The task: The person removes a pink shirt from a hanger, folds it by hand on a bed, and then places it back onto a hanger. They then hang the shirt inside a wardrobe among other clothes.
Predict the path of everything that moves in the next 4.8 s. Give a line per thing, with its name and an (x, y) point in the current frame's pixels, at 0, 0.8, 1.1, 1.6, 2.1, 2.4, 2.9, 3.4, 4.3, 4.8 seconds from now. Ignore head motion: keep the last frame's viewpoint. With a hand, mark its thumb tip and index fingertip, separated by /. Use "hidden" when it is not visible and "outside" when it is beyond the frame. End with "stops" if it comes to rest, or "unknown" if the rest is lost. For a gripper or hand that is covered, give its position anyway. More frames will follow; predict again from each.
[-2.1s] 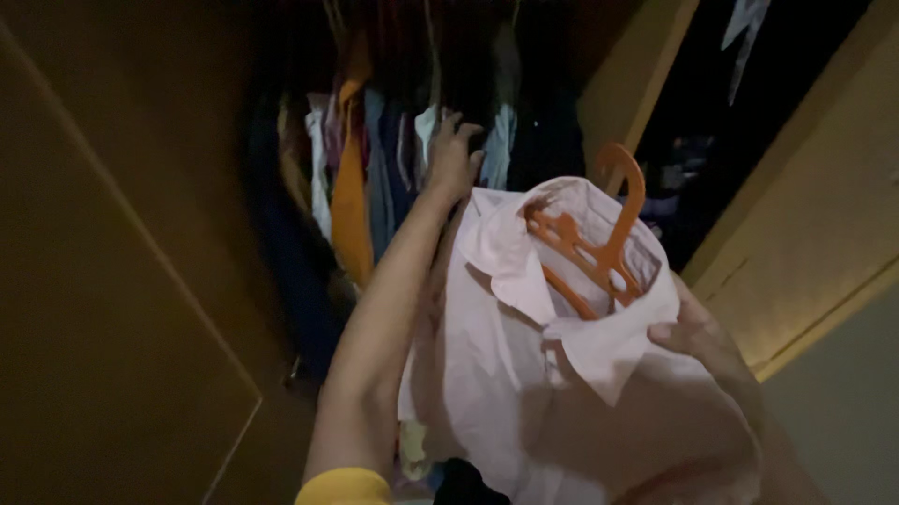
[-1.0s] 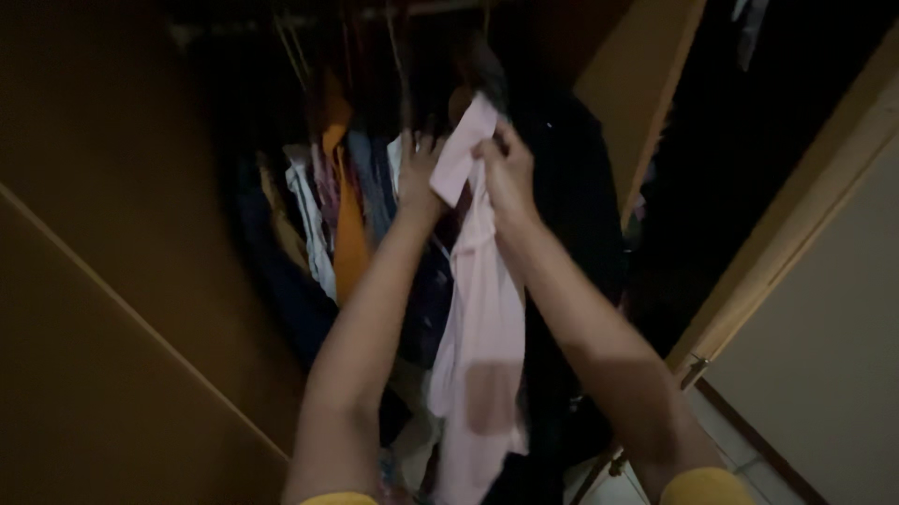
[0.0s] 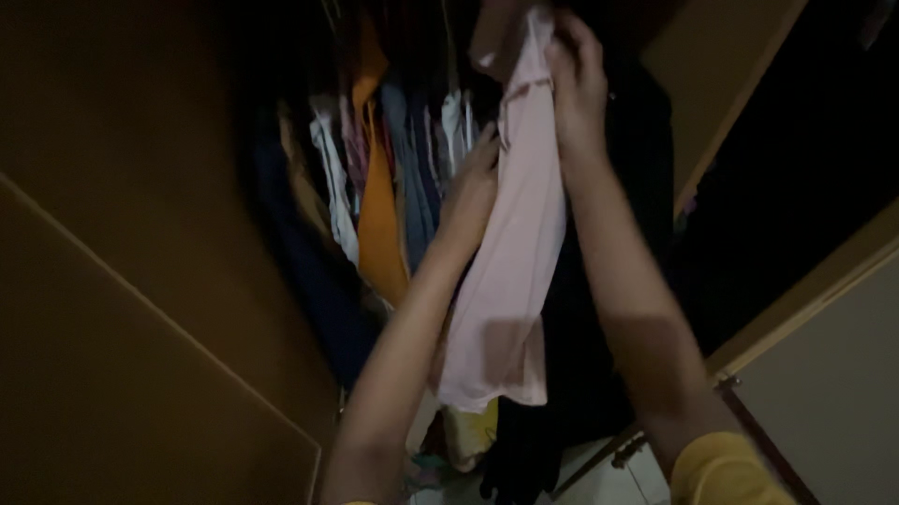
pink shirt on orange plastic hanger: (513, 224) (493, 226) (515, 232) (515, 207) (495, 217) (500, 215) (515, 209) (517, 184) (510, 209) (521, 211)
light blue-grey garment: (565, 144) (565, 144) (565, 144) (565, 144) (568, 161) (572, 186) (563, 139) stops
left hand: (502, 169)/(506, 135) (462, 341)/(452, 317) (507, 319)/(464, 284) (520, 269)/(539, 240) (481, 224)/(506, 185) (500, 221)/(497, 189) (520, 277)/(530, 260) (505, 279)/(503, 247) (505, 212)/(515, 188) (499, 271)/(510, 253)
right hand: (559, 48)/(561, 25) (533, 348)/(533, 339) (498, 280)/(495, 278) (544, 198)/(543, 181) (599, 186)/(578, 178) (605, 192)/(616, 182) (533, 232)/(537, 189) (509, 238)/(520, 201) (530, 118)/(541, 79) (513, 167)/(557, 105)

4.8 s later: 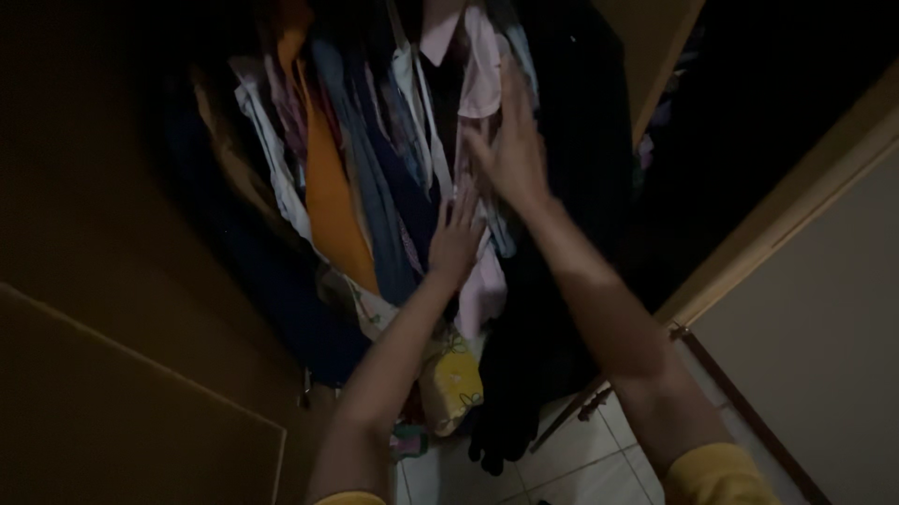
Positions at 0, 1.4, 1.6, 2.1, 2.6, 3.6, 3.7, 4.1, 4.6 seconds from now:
pink shirt on orange plastic hanger: (478, 175) (433, 136) stops
long black garment: (562, 252) (536, 248) (525, 275) (536, 236) (495, 250) (482, 227) stops
left hand: (464, 241)/(474, 222) (538, 284)/(525, 225) (590, 157)/(597, 89) (549, 127)/(544, 16) (505, 131)/(465, 5) (470, 294)/(459, 249) (467, 309)/(457, 264) (448, 369)/(423, 327) (453, 488)/(405, 469)
right hand: (468, 131)/(508, 61) (515, 274)/(520, 250) (590, 173)/(587, 143) outside/(510, 11) (433, 16)/(452, 32) (467, 273)/(491, 228) (466, 291)/(488, 247) (446, 368)/(442, 327) (455, 495)/(420, 481)

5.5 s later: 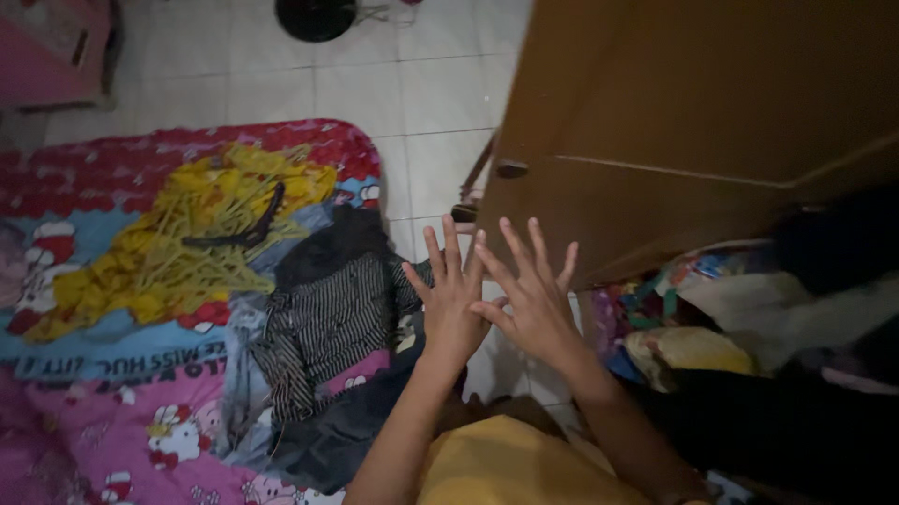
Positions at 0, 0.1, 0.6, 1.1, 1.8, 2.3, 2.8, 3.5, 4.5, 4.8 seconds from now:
black and white striped shirt: (330, 330) (330, 330) (330, 330) (330, 330) (330, 330) (330, 330) (330, 330) (331, 322) (309, 328) (201, 347)
thin orange wire hanger: hidden hidden hidden hidden (297, 396) (297, 396) (297, 396) (303, 418) (269, 343) (153, 355)
left hand: (507, 298)/(478, 235) (491, 299)/(462, 238) (467, 326)/(419, 286) (409, 401)/(343, 385) (325, 422)/(254, 430) (307, 404)/(259, 422) (323, 397)/(309, 414) (345, 390)/(332, 400) (254, 412)/(260, 384) (179, 409)/(137, 421)
right hand: (471, 310)/(479, 248) (455, 310)/(461, 249) (445, 350)/(426, 306) (384, 403)/(347, 381) (307, 422)/(269, 409) (295, 406)/(266, 404) (297, 389)/(287, 381) (295, 401)/(286, 392) (268, 331)/(271, 339) (93, 331)/(76, 345)

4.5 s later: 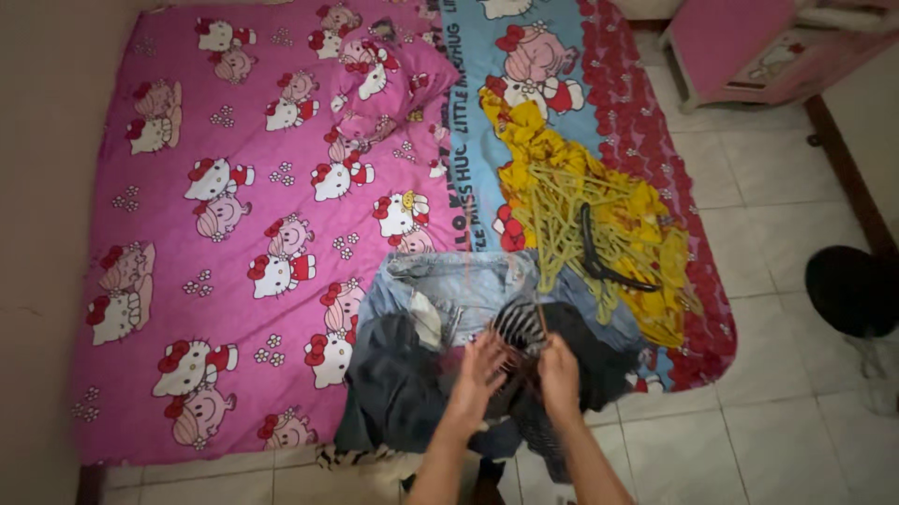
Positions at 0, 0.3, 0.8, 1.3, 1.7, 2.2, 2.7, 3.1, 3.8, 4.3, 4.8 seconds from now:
black and white striped shirt: (527, 358) (541, 298) (530, 315) (484, 362) (487, 382) (501, 411) (491, 405) (511, 390) (505, 370) (499, 356) (509, 354)
thin orange wire hanger: (520, 330) (563, 291) (779, 261) (567, 375) (539, 393) (560, 392) (649, 490) (585, 417) (603, 395) (622, 402) (631, 390)
left hand: (467, 346)/(485, 334) (517, 337)/(499, 288) (564, 358)/(522, 271) (474, 349)/(457, 319) (485, 376)/(480, 364) (511, 403)/(515, 385) (479, 376)/(482, 376) (523, 374)/(521, 370) (476, 359)/(457, 369) (456, 351)/(436, 297) (442, 303)/(448, 250)
right hand: (548, 350)/(539, 352) (628, 280)/(611, 264) (658, 338)/(651, 334) (635, 361)/(616, 338) (620, 377)/(594, 352) (671, 379)/(632, 358) (826, 424)/(760, 418) (599, 378)/(580, 363) (655, 351)/(641, 355) (653, 387)/(648, 390) (665, 380)/(661, 378)

